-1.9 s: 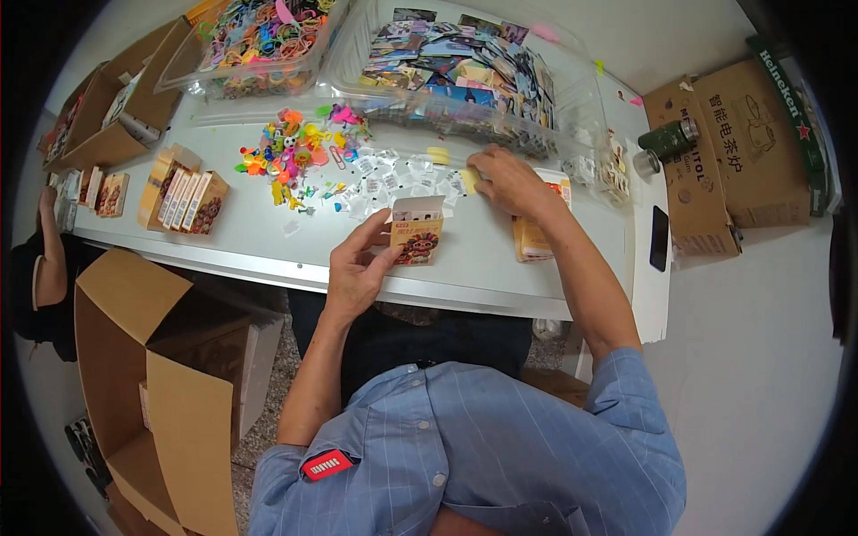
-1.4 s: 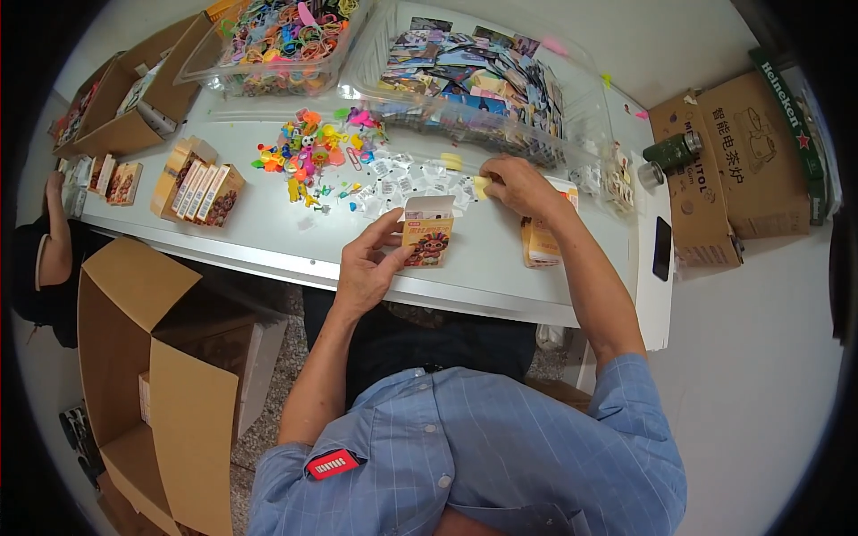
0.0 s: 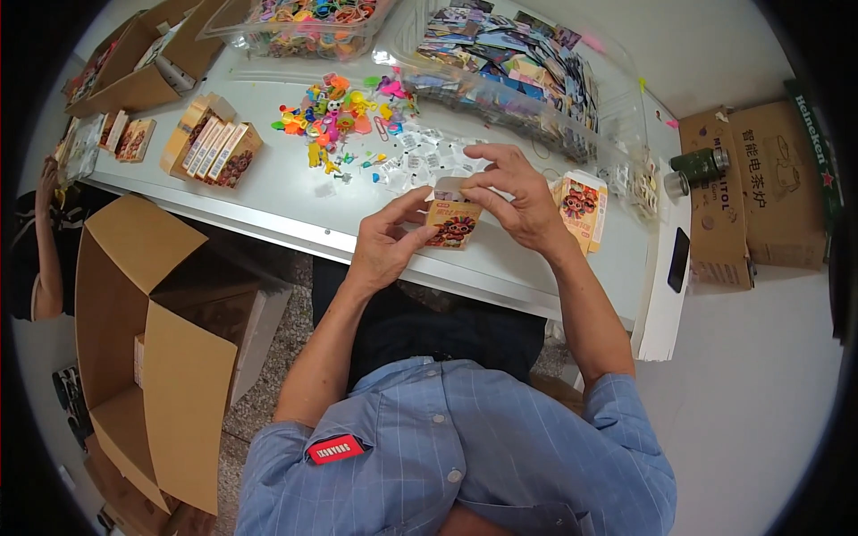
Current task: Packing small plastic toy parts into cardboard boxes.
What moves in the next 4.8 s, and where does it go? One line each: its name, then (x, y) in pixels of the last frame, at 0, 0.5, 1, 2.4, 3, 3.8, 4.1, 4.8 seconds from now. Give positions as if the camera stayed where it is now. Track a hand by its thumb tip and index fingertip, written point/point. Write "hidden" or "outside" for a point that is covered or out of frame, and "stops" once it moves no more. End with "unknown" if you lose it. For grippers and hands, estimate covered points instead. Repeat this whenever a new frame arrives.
small orange printed box: (452, 218) (449, 224) (397, 209) (422, 209) (420, 210) (339, 208) (373, 197) (387, 198)
left hand: (432, 229)/(428, 189) (432, 240)/(426, 198) (381, 229)/(363, 190) (402, 224)/(394, 185) (401, 225)/(391, 183) (328, 232)/(300, 198) (359, 222)/(337, 186) (373, 222)/(353, 183)
right hand: (474, 193)/(468, 183) (455, 139)/(454, 135) (422, 136)/(429, 134) (429, 136)/(430, 127) (441, 203)/(434, 191) (408, 139)/(411, 125) (410, 143)/(411, 132) (405, 156)/(397, 141)

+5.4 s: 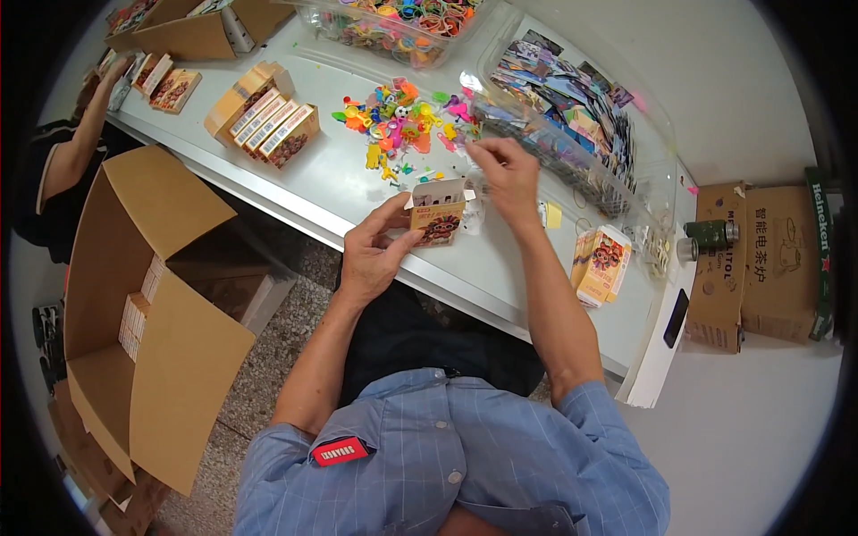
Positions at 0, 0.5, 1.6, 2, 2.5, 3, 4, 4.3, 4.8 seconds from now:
small orange printed box: (437, 217) (439, 221) (462, 235) (462, 238) (466, 256) (466, 263) stops
left hand: (418, 236)/(406, 194) (419, 237)/(402, 190) (442, 253)/(449, 216) (442, 255)/(446, 219) (454, 261)/(457, 233) (464, 248)/(464, 232) (465, 250)/(476, 230) stops
right hand: (470, 151)/(470, 150) (485, 194)/(478, 183) (467, 197)/(463, 194) (489, 233)/(495, 211) (487, 253)/(490, 243) (490, 263)/(492, 250) (491, 267)/(496, 244) (493, 256)/(491, 243) (495, 258)/(493, 249)

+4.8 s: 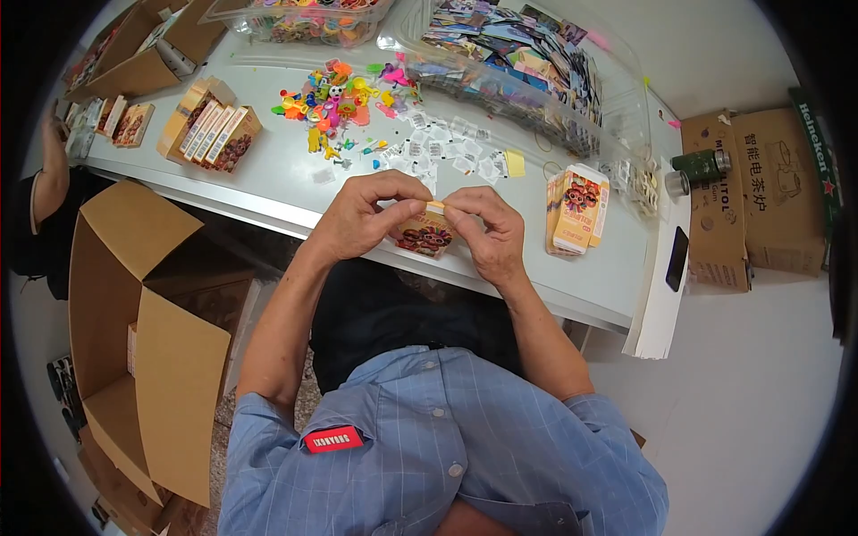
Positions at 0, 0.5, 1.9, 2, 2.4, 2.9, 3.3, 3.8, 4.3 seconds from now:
small orange printed box: (425, 229) (415, 230) (255, 126) (258, 122) (252, 125) (246, 128) (245, 143) stops
small orange printed box: (579, 206) (579, 206) (579, 206) (579, 206) (579, 206) (579, 206) (579, 206) (570, 206) (599, 209)
left hand: (420, 207)/(428, 195) (411, 222)/(420, 207) (256, 137)/(236, 116) (259, 135)/(240, 114) (255, 140)/(236, 119) (248, 148)/(231, 123) (237, 134)/(205, 117) (565, 203)/(544, 194) (574, 204)/(558, 176)
right hand: (452, 216)/(448, 206) (437, 232)/(436, 214) (277, 127)/(285, 91) (261, 121)/(270, 90) (257, 126)/(255, 114) (247, 133)/(254, 114) (471, 187)/(502, 148) (583, 198)/(590, 205) (634, 216)/(623, 211)

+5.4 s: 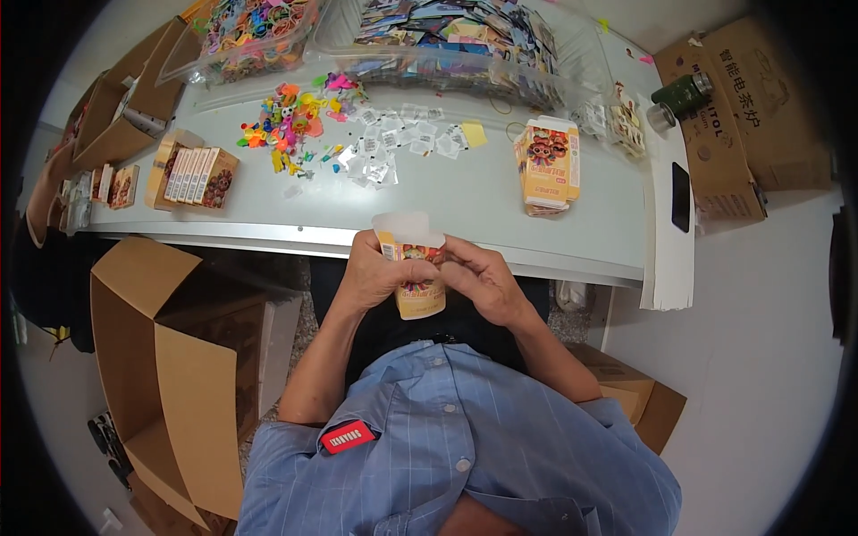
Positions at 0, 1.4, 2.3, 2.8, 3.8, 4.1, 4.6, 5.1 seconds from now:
small orange printed box: (416, 272) (403, 306) (407, 321) (405, 324) (416, 291) (402, 226) (422, 199) (415, 192)
left hand: (435, 271)/(428, 245) (386, 308)/(375, 279) (389, 313)/(391, 302) (386, 313)/(393, 304) (406, 334)/(411, 326) (395, 249)/(383, 209) (416, 219)/(407, 196) (412, 215)/(403, 190)
right hand: (444, 267)/(426, 235) (415, 304)/(408, 273) (420, 310)/(412, 296) (414, 302)/(403, 299) (433, 279)/(421, 244) (418, 247)/(418, 183) (468, 65)/(455, 44) (466, 37)/(471, 36)

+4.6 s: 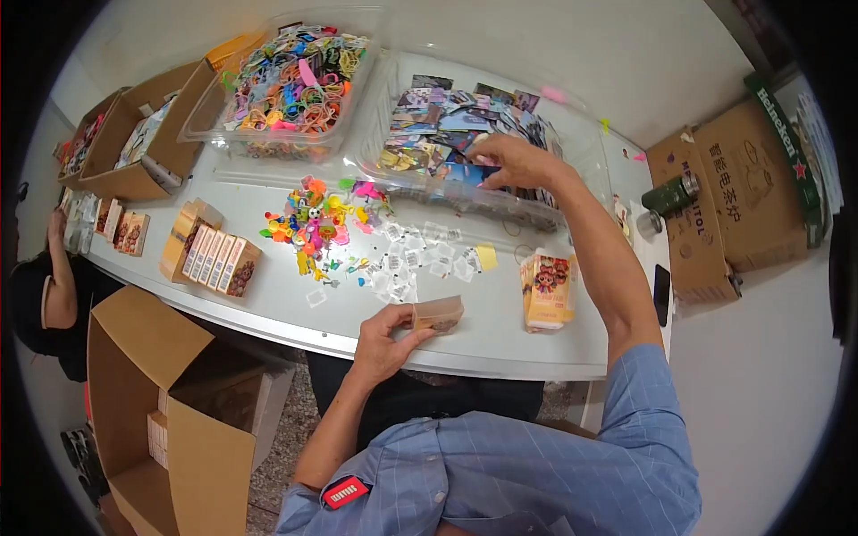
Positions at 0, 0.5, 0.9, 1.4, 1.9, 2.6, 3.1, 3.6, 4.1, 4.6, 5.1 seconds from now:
small orange printed box: (437, 318) (431, 311) (428, 309) (434, 307) (438, 309) (439, 312) (437, 307) (438, 306) (438, 309) (438, 309) (426, 301)
dark blue picture card: (465, 174) (465, 174) (507, 179) (505, 229) (453, 283) (437, 300) (436, 294) (437, 294) (432, 298) (437, 297) (423, 287)
small yellow paper slip: hidden hidden hidden hidden hidden (487, 261) (486, 251) (490, 251) (450, 308) hidden hidden
left hand: (429, 333)/(422, 310) (426, 329)/(418, 305) (424, 326)/(416, 299) (428, 323)/(422, 297) (431, 325)/(424, 299) (425, 328)/(418, 304) (429, 325)/(420, 302) (430, 324)/(420, 300) (431, 326)/(421, 303) (430, 326)/(419, 303) (424, 319)/(411, 296)
right hand: (485, 183)/(474, 160) (488, 160)/(492, 157) (510, 166)/(501, 153) (547, 213)/(546, 206) (482, 273)/(478, 265) (460, 315)/(456, 295) (493, 256)/(485, 236) (490, 251)/(495, 244) (461, 306)/(456, 297) (489, 249)/(482, 234) (473, 258)/(476, 250)

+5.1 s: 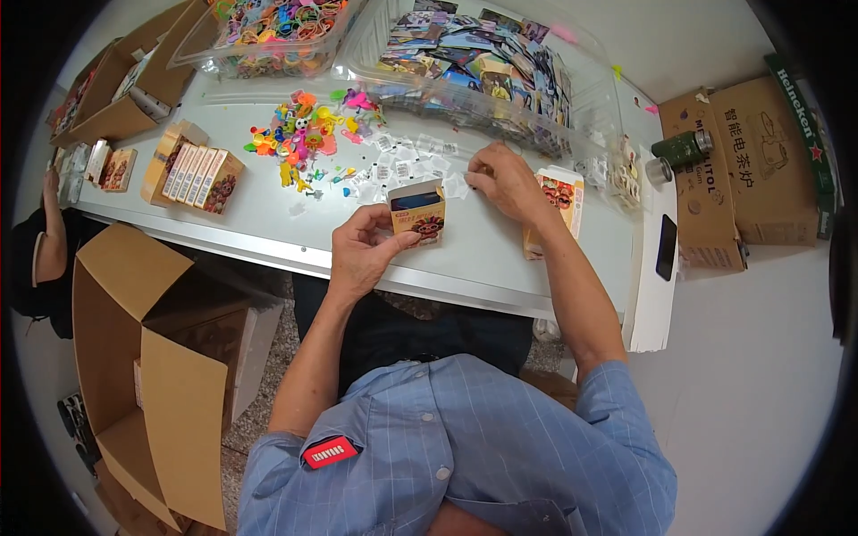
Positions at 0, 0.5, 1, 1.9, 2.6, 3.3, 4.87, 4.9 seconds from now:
small orange printed box: (418, 217) (425, 217) (424, 220) (433, 240) (402, 243) (346, 211) (357, 219) (356, 214)
dark blue picture card: (416, 201) (423, 202) (414, 205) (434, 223) (402, 232) (338, 197) (353, 209) (352, 206)
small clear plastic packet: (469, 178) (478, 159) (425, 201) hidden hidden hidden hidden hidden
left hand: (415, 235)/(402, 212) (417, 237)/(405, 213) (418, 240)/(407, 216) (419, 257)/(411, 213) (394, 269)/(382, 226) (348, 235)/(312, 196) (355, 241)/(332, 203) (354, 241)/(330, 203)
right hand: (472, 178)/(476, 170) (483, 160)/(485, 159) (436, 207)/(436, 195) (459, 221)/(448, 207) (416, 174)/(411, 168) (378, 123)/(379, 119) (360, 190)/(356, 181) (363, 170)/(360, 165)

